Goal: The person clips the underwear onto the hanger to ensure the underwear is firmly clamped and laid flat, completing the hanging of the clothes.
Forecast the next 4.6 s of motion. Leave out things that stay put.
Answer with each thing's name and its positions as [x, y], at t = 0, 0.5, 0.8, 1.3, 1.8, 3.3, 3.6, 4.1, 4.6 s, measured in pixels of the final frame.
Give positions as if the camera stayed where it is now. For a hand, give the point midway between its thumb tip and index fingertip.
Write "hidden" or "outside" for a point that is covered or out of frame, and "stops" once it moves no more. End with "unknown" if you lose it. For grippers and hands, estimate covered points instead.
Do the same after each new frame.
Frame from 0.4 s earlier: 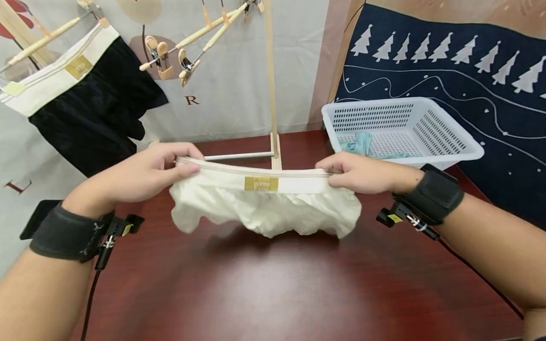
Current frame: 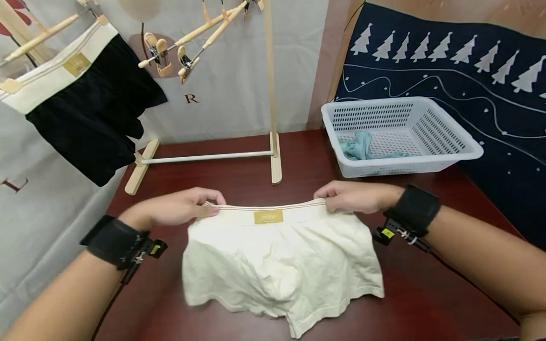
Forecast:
wooden clip hanger: [206, 27] [206, 27] [206, 27] [206, 27] [208, 27] [161, 13] [135, 29] [155, 118] [220, 174]
left hand: [221, 216] [230, 214] [215, 193] [136, 44] [171, 44] [107, 32] [82, 57] [113, 147] [187, 197]

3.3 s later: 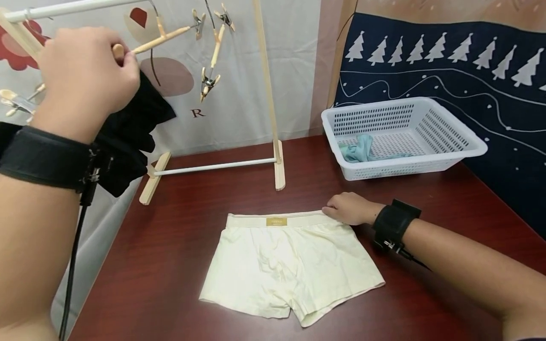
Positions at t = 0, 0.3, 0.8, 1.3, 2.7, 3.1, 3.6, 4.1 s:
wooden clip hanger: [162, 39] [140, 54] [160, 131] [222, 180] [280, 195] [282, 199] stops
left hand: [116, 59] [95, 82] [122, 158] [191, 202] [245, 196] [249, 201] [260, 195] [324, 217]
right hand: [333, 215] [333, 215] [334, 215] [335, 221] [334, 195] stops

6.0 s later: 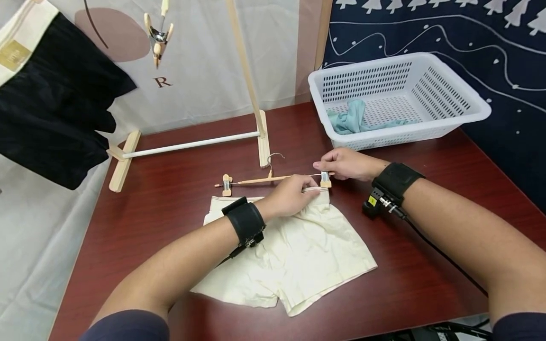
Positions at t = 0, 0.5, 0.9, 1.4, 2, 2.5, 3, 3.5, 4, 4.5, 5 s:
cream boxer briefs: [282, 251] [281, 251] [281, 250] [282, 251] [269, 251] [266, 255] [265, 258] [263, 257] [260, 256] stops
wooden clip hanger: [270, 179] [268, 180] [268, 180] [261, 181] [264, 183] [245, 186] [235, 184] [250, 184] stops
left hand: [321, 194] [319, 191] [319, 189] [303, 187] [210, 183] [209, 200] [210, 207] [209, 203] [210, 198] [209, 194] [208, 192]
right hand: [326, 170] [324, 171] [325, 171] [325, 178] [296, 180] [239, 185] [227, 183] [219, 181] [214, 177] stops

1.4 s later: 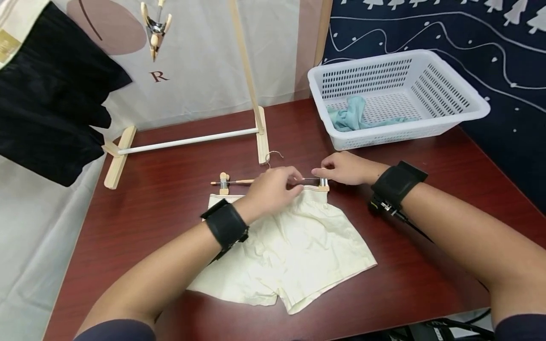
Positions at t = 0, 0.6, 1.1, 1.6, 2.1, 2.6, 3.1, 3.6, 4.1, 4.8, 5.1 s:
cream boxer briefs: [282, 249] [268, 249] [267, 252] [267, 255] [267, 254] [267, 253] [268, 253] [270, 251] [271, 250] [277, 253] [280, 256]
wooden clip hanger: [260, 178] [270, 179] [253, 182] [244, 180] [263, 180] [262, 178] [261, 178] [261, 180] [259, 183] [275, 183] [279, 184]
left hand: [302, 185] [208, 180] [207, 197] [209, 205] [208, 201] [209, 196] [208, 192] [207, 189] [208, 189] [220, 193] [225, 192]
right hand: [325, 176] [296, 177] [238, 182] [226, 181] [217, 178] [213, 174] [213, 171] [212, 175] [211, 180] [265, 88] [257, 52]

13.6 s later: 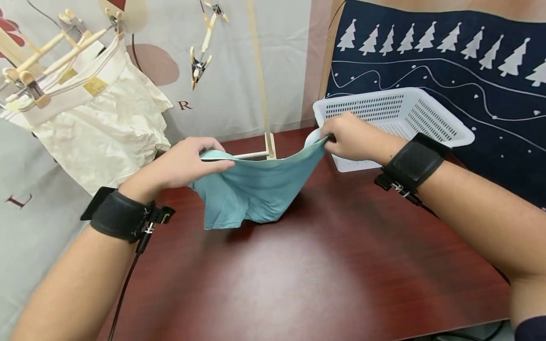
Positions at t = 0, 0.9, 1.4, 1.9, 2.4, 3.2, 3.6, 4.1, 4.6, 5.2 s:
teal boxer briefs: [258, 185] [248, 196] [251, 198] [257, 181] [251, 175] [236, 138] [245, 172] [257, 211] [256, 214] [259, 215]
left hand: [226, 160] [238, 163] [245, 169] [208, 175] [178, 159] [157, 119] [176, 177] [200, 264] [209, 258] [210, 253]
right hand: [330, 141] [287, 155] [263, 165] [295, 133] [315, 127] [310, 83] [316, 152] [334, 216] [317, 223] [327, 234]

